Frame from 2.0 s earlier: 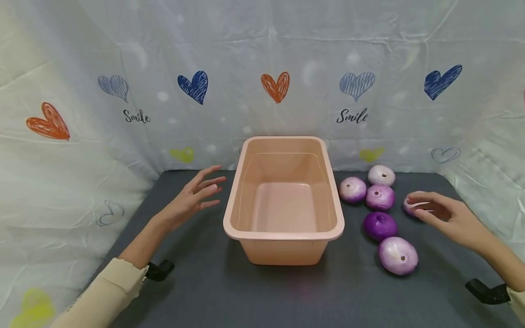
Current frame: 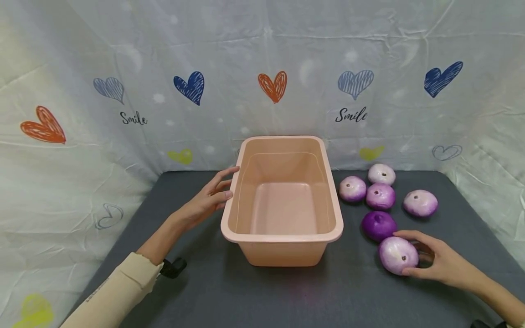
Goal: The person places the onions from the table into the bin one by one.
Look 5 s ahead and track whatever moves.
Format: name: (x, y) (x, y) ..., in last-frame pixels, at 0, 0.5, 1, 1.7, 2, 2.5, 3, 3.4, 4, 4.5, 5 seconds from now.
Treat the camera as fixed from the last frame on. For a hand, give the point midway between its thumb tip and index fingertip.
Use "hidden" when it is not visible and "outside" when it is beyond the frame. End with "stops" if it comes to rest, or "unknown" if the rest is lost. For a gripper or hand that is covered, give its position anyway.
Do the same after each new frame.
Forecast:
pale purple onion: (399, 255) (404, 228) (384, 195) (362, 170) (348, 162) (317, 157) (294, 221) stops
right hand: (378, 250) (386, 224) (369, 193) (347, 168) (334, 161) (305, 158) (312, 161) (339, 173) (368, 190) (370, 211) (361, 222)

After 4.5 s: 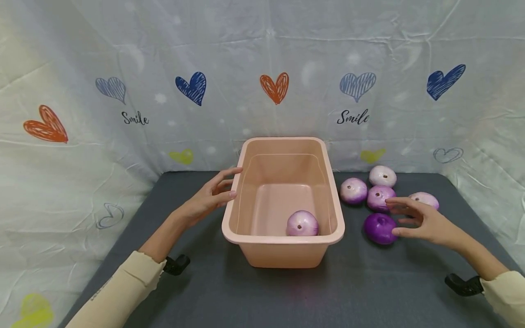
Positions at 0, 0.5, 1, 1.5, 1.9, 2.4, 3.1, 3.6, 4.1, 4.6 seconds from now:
dark purple onion: (381, 229) (381, 229) (380, 229) (392, 218) (399, 204) (387, 196) (368, 179) (353, 168) (335, 160) (317, 156)
right hand: (371, 213) (361, 224) (358, 225) (372, 214) (381, 201) (371, 193) (349, 176) (335, 165) (317, 159) (299, 156)

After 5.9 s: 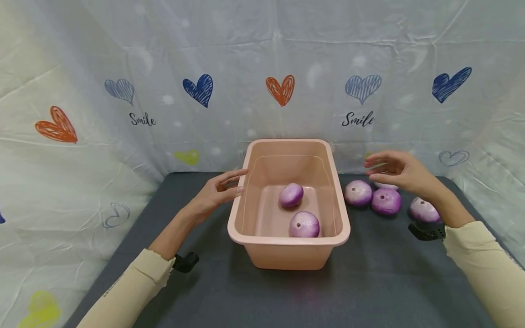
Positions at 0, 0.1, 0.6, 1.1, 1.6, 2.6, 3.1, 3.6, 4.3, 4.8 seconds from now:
pale purple onion: (424, 210) (424, 210) (424, 210) (424, 210) (424, 210) (428, 207) (428, 204) (421, 195) (403, 179) (383, 173)
right hand: (349, 170) (354, 172) (386, 180) (415, 186) (415, 196) (406, 203) (406, 199) (402, 192) (385, 176) (365, 170)

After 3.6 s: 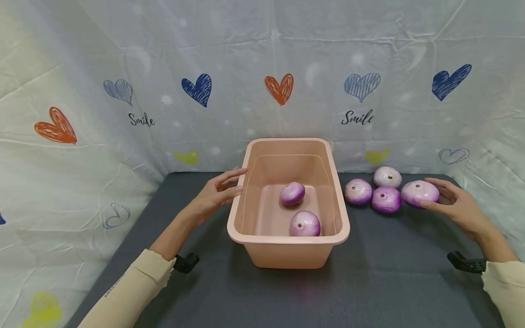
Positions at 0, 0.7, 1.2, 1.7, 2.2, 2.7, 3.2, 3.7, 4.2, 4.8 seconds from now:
pale purple onion: (420, 194) (403, 178) (382, 172) (364, 162) (344, 156) (324, 158) (310, 157) (269, 209) stops
right hand: (402, 190) (385, 174) (364, 169) (348, 159) (329, 154) (308, 156) (295, 155) (300, 153) (331, 158) (366, 172)

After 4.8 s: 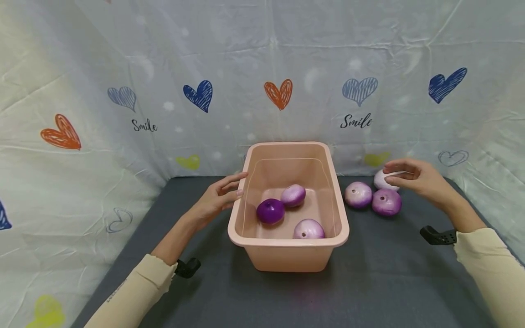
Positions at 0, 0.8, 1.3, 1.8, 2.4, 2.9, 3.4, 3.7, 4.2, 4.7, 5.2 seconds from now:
pinkish purple onion: (386, 202) (386, 202) (386, 202) (388, 200) (392, 193) (393, 186) (380, 177) (367, 172) (356, 163) (339, 151) (318, 153)
right hand: (365, 174) (373, 195) (367, 197) (371, 195) (378, 189) (377, 181) (364, 173) (353, 169) (341, 159) (326, 150) (304, 150)

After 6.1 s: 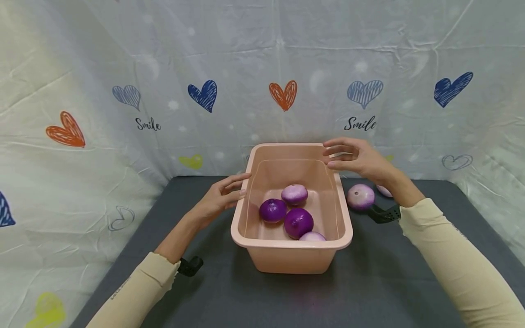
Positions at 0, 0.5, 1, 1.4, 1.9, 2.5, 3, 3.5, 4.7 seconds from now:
pale purple onion: (360, 197) (360, 197) (360, 197) (360, 197) (360, 197) (360, 198) (370, 201) (380, 202) (389, 199)
right hand: (309, 156) (338, 165) (356, 180) (353, 188) (345, 188) (341, 193) (351, 195) (363, 196) (371, 195)

